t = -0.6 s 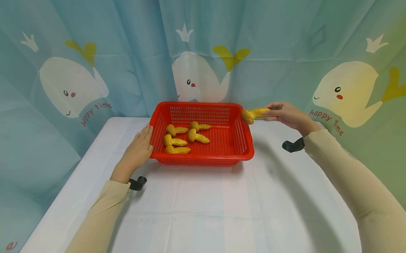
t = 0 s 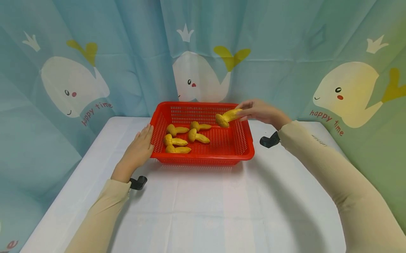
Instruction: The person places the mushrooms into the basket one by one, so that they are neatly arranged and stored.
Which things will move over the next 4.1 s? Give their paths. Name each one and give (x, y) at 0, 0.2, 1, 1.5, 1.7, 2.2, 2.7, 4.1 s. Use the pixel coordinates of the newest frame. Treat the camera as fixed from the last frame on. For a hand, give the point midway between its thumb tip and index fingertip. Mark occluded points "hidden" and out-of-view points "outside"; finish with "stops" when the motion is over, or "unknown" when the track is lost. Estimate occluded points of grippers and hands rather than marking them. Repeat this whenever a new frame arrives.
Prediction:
yellow mushroom with brown cap: (227, 117) (219, 121) (202, 132) (200, 142) (199, 143) (199, 146) (200, 147) (203, 147)
right hand: (236, 114) (227, 116) (208, 128) (205, 135) (204, 137) (206, 141) (209, 145) unknown

